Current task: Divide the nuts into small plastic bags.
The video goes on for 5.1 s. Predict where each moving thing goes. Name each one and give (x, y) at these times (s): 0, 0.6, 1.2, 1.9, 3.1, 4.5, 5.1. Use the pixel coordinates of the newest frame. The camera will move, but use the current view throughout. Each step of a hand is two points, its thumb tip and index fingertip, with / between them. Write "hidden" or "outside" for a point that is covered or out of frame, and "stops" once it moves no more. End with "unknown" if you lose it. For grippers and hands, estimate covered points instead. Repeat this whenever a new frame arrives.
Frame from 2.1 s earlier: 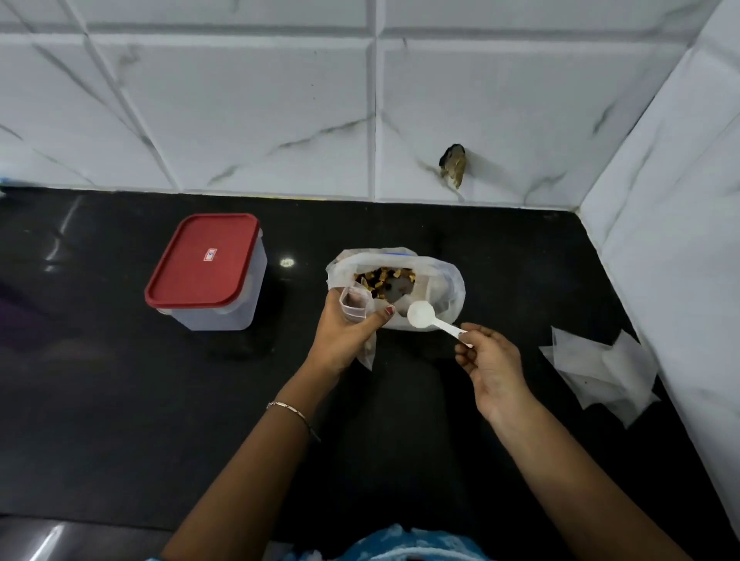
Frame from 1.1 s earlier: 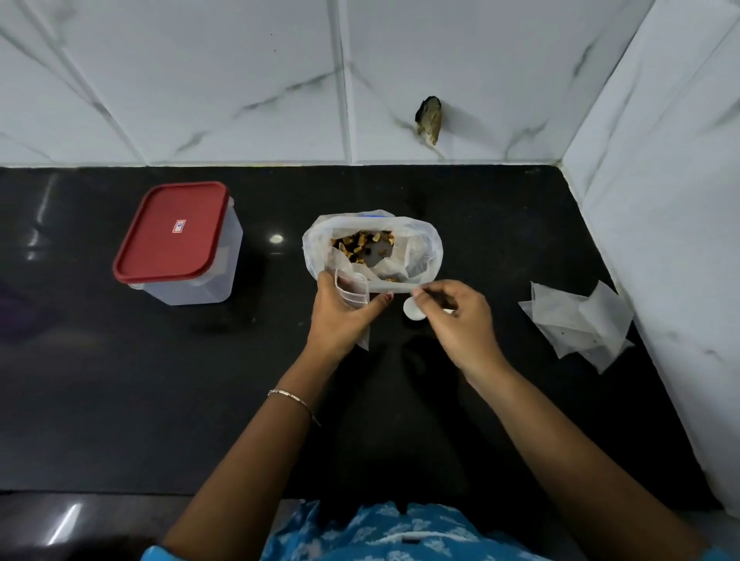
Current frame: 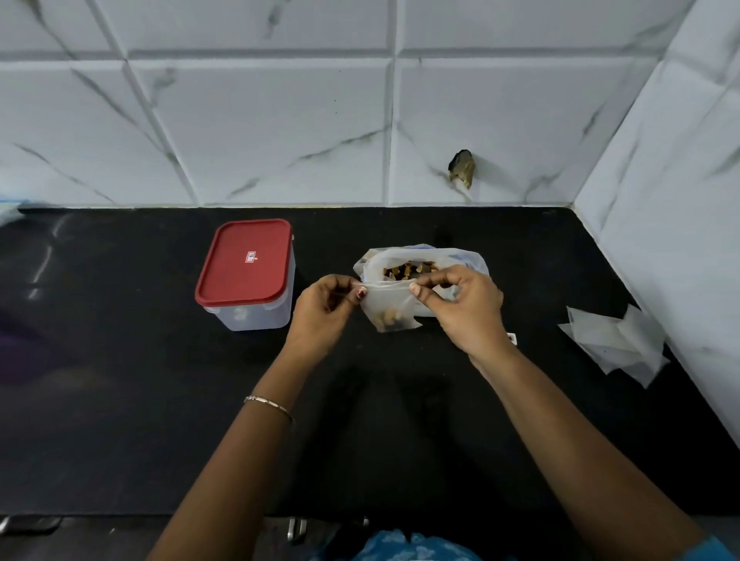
small clear zip bag: (390, 305) (392, 299) (401, 303) (392, 311) (389, 315) (391, 325) (385, 315)
left hand: (361, 291)/(363, 284) (367, 283)/(369, 280) (380, 286)/(383, 282) (384, 303)/(388, 301) (371, 306)/(371, 306) (386, 309)/(385, 305) (369, 298)/(368, 298)
right hand: (412, 281)/(417, 279) (411, 285)/(415, 282) (414, 281)/(416, 282) (396, 302)/(398, 298) (411, 303)/(408, 299) (389, 308)/(394, 312) (401, 303)/(409, 312)

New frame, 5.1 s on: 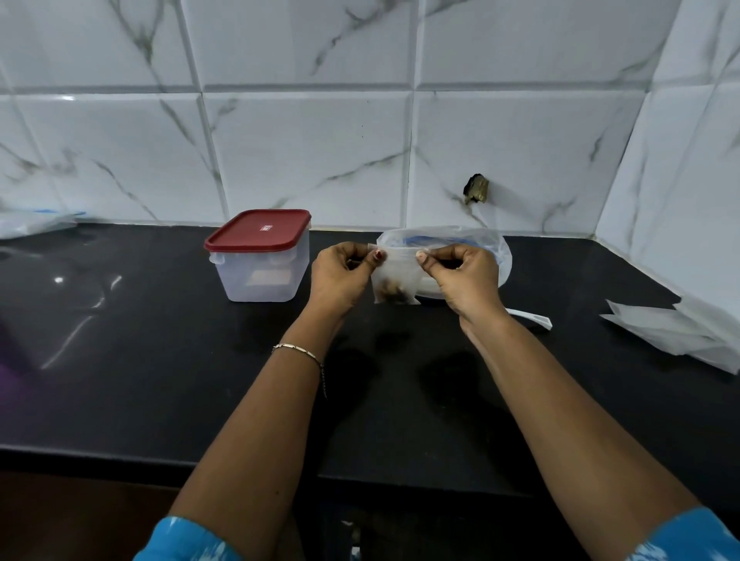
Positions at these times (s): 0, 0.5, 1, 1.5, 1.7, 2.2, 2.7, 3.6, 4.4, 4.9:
small clear zip bag: (398, 276) (353, 294) (275, 328) stops
small clear zip bag: hidden hidden hidden hidden hidden hidden (668, 329) (582, 262) (436, 301) (424, 312)
left hand: (381, 251)/(380, 250) (337, 258)/(338, 269) (262, 296)/(261, 302) (271, 281)/(271, 267) (337, 274)/(342, 264) (589, 315)/(598, 308) (649, 325)/(660, 309) (585, 270)/(573, 282) (427, 294)/(423, 306) (405, 309)/(399, 317)
right hand: (415, 252)/(423, 256) (384, 256)/(382, 268) (307, 297)/(307, 307) (335, 291)/(339, 291) (395, 293)/(396, 295) (686, 325)/(689, 304) (695, 321)/(710, 310) (580, 271)/(569, 270) (459, 302)/(459, 315) (459, 301)/(455, 298)

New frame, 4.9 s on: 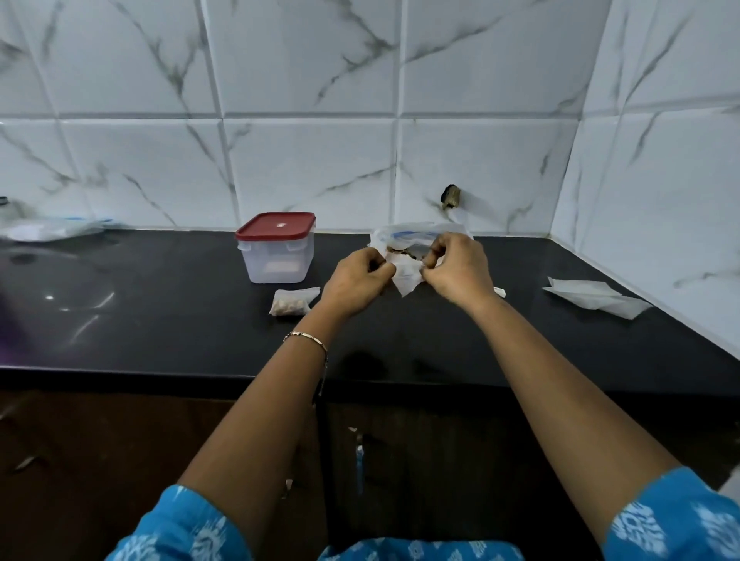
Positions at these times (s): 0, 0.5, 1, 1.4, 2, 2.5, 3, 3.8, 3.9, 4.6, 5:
white plastic spoon: (498, 291) (498, 291) (484, 287) (474, 284) (450, 236) (434, 241) (421, 245) (417, 254) (417, 255) (415, 250) (422, 246)
small clear zip bag: (406, 273) (404, 278) (408, 279) (403, 272) (374, 258) (378, 250) (375, 254) (375, 257) (376, 255) stops
left hand: (392, 269)/(388, 277) (428, 302)/(408, 253) (432, 293)/(417, 266) (428, 275)/(407, 260) (395, 250)/(376, 247) (393, 245)/(385, 243) (395, 248)/(383, 247) (394, 250)/(385, 246) (395, 250)/(388, 246) (397, 253)/(389, 244) (404, 253)/(371, 243)
right hand: (431, 266)/(428, 263) (416, 266)/(398, 261) (414, 275)/(417, 272) (489, 280)/(485, 279) (464, 238)/(456, 240) (443, 246)/(432, 248) (435, 243)/(423, 241) (432, 252)/(419, 254) (433, 256)/(419, 257) (430, 257)/(419, 255) (438, 253)/(426, 250)

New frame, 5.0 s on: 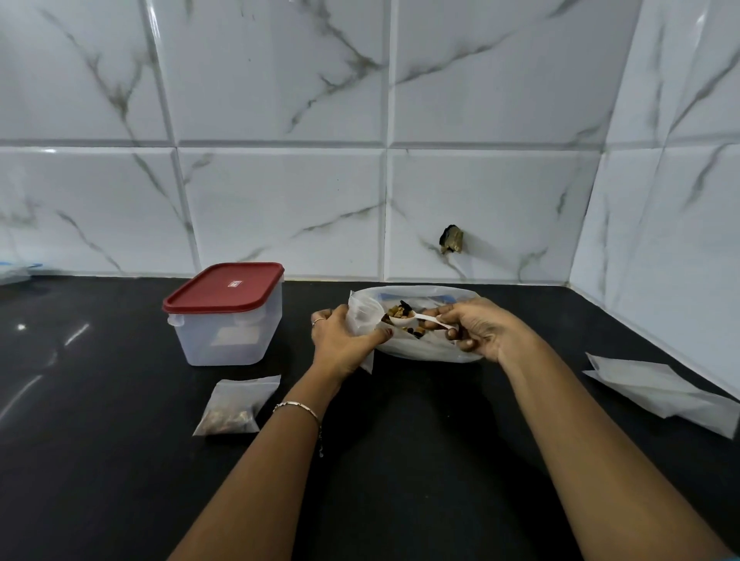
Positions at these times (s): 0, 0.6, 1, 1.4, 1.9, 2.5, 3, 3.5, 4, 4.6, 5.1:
white plastic spoon: (421, 318) (399, 308) (409, 297) (420, 285) (422, 319) (421, 337) (414, 335) (417, 326) (408, 306) (373, 294) (447, 323)
small clear zip bag: (365, 324) (371, 333) (368, 324) (368, 327) (367, 335) (365, 332) (372, 337) (370, 336) (375, 341) (368, 329) (367, 340)
left hand: (397, 327)/(354, 307) (395, 331)/(355, 308) (393, 317)/(367, 315) (394, 318)/(365, 310) (385, 328)/(367, 323) (384, 324)/(375, 328) (393, 335)/(384, 336) (388, 332)/(377, 331) (406, 335)/(380, 322) (394, 315)/(364, 304) (397, 323)/(372, 313)
right hand: (441, 322)/(425, 318) (422, 311)/(402, 308) (404, 305)/(384, 293) (435, 285)/(422, 278) (448, 318)/(431, 315) (441, 336)/(420, 331) (433, 340)/(418, 333) (433, 333)/(421, 330) (429, 314)/(407, 309) (407, 309)/(393, 293) (460, 328)/(463, 322)

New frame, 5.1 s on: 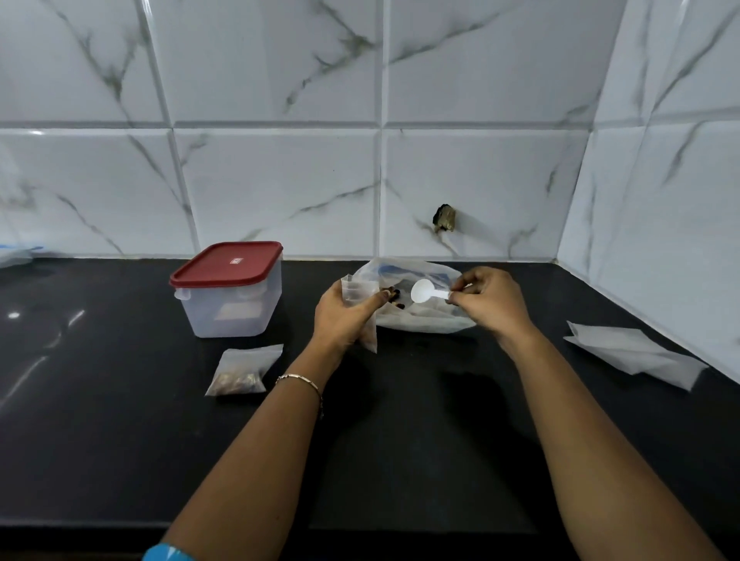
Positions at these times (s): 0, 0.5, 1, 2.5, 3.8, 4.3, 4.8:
white plastic spoon: (437, 293) (451, 313) hidden hidden hidden hidden hidden
small clear zip bag: (362, 309) (376, 320) (381, 321) (388, 304) (394, 317) (387, 310) (367, 306)
left hand: (390, 293)/(367, 284) (409, 304)/(382, 296) (416, 316)/(364, 299) (368, 283)/(369, 284) (386, 291)/(388, 293) (373, 285)/(374, 288) (349, 281)/(347, 283)
right hand: (449, 297)/(451, 291) (466, 312)/(467, 312) (402, 301)/(404, 307) (414, 279)/(414, 282) (389, 286)/(405, 293) (406, 282)/(405, 287) (380, 300)/(382, 304)

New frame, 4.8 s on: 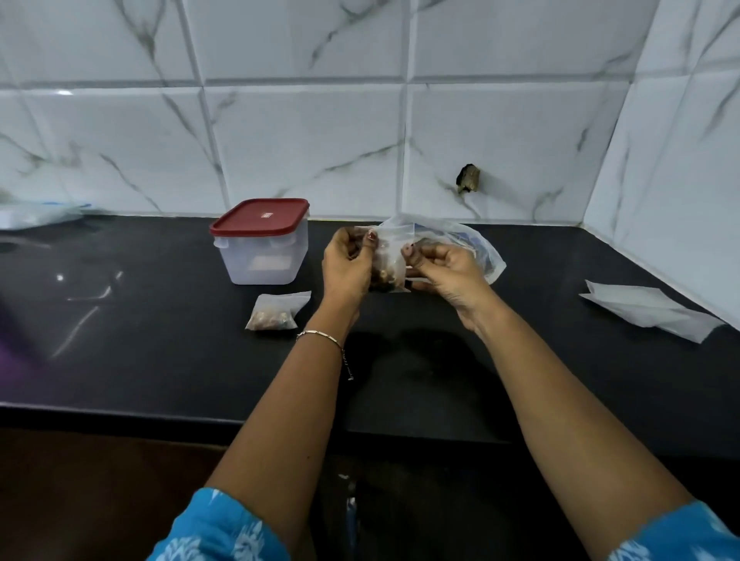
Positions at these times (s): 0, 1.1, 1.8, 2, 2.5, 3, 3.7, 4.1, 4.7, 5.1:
small clear zip bag: (391, 258) (259, 318) stops
small clear zip bag: hidden hidden (614, 295) (614, 295) (645, 267) (530, 227) (392, 247) (385, 244) (391, 246) (395, 255)
left hand: (374, 233)/(373, 235) (324, 263)/(303, 241) (564, 309)/(555, 297) (559, 301)/(553, 294) (560, 295)/(554, 290) (498, 234)/(478, 222) (380, 254)/(375, 248) (376, 246)/(362, 231) (393, 244)/(395, 248) (394, 244)/(392, 251)
right hand: (403, 250)/(405, 255) (360, 285)/(381, 277) (600, 297)/(627, 287) (607, 297)/(617, 296) (661, 266)/(659, 280) (559, 210)/(541, 213) (415, 239)/(411, 240) (410, 257)/(410, 246) (395, 244)/(400, 244) (404, 241)/(403, 244)

